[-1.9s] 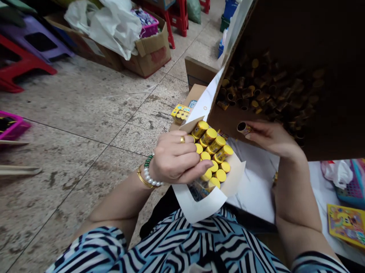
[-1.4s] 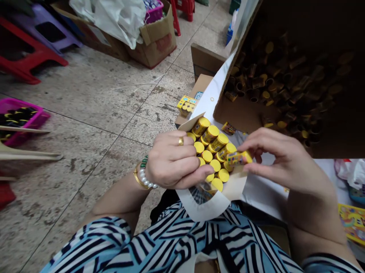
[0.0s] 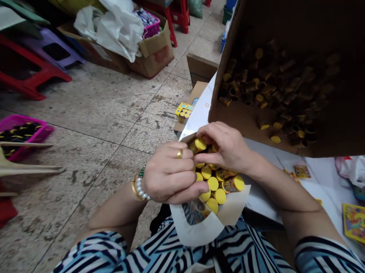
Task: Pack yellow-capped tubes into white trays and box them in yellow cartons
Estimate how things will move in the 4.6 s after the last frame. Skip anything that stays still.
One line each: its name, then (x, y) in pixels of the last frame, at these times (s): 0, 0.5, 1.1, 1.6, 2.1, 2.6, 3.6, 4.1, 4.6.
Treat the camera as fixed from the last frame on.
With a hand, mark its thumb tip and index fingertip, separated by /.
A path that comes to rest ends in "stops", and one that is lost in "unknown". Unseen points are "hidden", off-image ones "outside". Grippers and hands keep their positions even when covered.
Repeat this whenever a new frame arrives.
yellow windowed carton: (209, 188) (204, 186) (207, 188) (209, 186) (200, 186) (205, 186) (202, 183) (206, 185) (205, 186)
yellow-capped tube: (234, 184) (227, 187) (230, 187) (234, 184) (223, 187) (230, 186) (223, 185) (233, 183) (231, 185)
yellow-capped tube: (263, 125) (245, 128) (197, 160) (205, 157) (192, 160) (202, 155) (195, 157) (203, 155) (202, 157)
yellow-capped tube: hidden hidden hidden hidden (263, 138) (210, 166) (205, 167) (211, 166) (209, 166)
left hand: (208, 185)/(188, 186) (206, 187)/(183, 186) (200, 187)/(182, 185) (198, 188)/(183, 186) (201, 188)/(180, 186) (199, 183)/(184, 184) (203, 186)/(182, 184) (212, 180)/(189, 180) (202, 179)/(186, 181)
right hand: (197, 154)/(202, 137) (248, 134)/(248, 122) (202, 153)/(208, 141) (204, 138)/(214, 133) (263, 142)/(261, 135) (217, 171)/(221, 162) (280, 133)/(278, 131) (222, 196)/(223, 172) (264, 160)/(261, 151)

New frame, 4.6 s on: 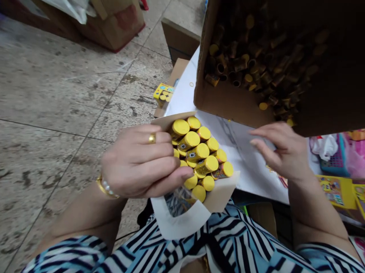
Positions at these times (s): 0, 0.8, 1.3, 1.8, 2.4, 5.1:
yellow windowed carton: (194, 174) (190, 175) (195, 172) (195, 170) (199, 173) (183, 179)
yellow-capped tube: hidden (233, 188) (217, 179) (215, 179) (217, 183) hidden
yellow-capped tube: hidden hidden hidden (268, 132) (233, 144) hidden
left hand: (190, 168)/(171, 171) (194, 169)/(173, 172) (188, 169)/(170, 175) (189, 170)/(172, 173) (194, 192)/(178, 173) unknown
right hand: (255, 143)/(252, 134) (241, 191)/(229, 178) (276, 145)/(274, 135) (263, 136)/(269, 122) (235, 155)/(236, 137) (159, 165)/(171, 161)

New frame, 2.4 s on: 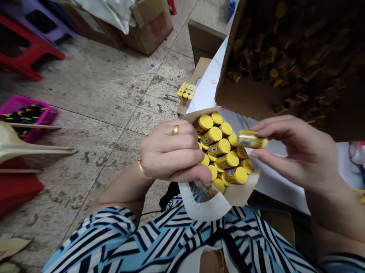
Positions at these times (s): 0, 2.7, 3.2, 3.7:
yellow windowed carton: (218, 165) (202, 169) (202, 167) (202, 166)
right hand: (255, 152)/(257, 134) (182, 154)/(192, 152) unknown

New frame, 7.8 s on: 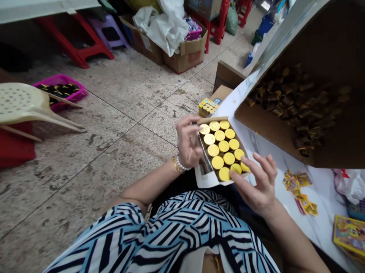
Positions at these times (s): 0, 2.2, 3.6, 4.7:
yellow windowed carton: (221, 152) (251, 155) (251, 155) (249, 157)
left hand: (202, 145)/(202, 130) (232, 142)/(241, 131) (245, 157)/(244, 134) (245, 150)/(254, 137)

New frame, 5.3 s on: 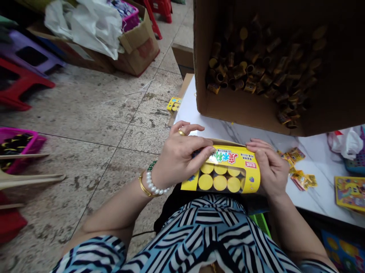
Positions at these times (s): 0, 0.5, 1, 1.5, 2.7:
left hand: (211, 150)/(212, 148) (213, 152)/(211, 148) (213, 157)/(210, 154) (208, 154)/(202, 150) (204, 143)/(205, 143)
right hand: (258, 153)/(249, 150) (250, 160)/(248, 150) (245, 158)/(246, 147) (244, 157)/(246, 147) (240, 144)/(241, 146)

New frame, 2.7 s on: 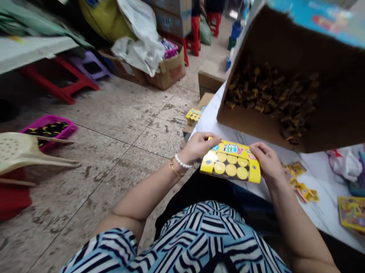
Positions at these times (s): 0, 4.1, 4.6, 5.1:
empty yellow windowed carton: hidden outside (357, 202) (252, 168)
left hand: (222, 138)/(221, 142) (225, 166)/(234, 150) (224, 167)/(229, 149) (240, 176)/(222, 138)

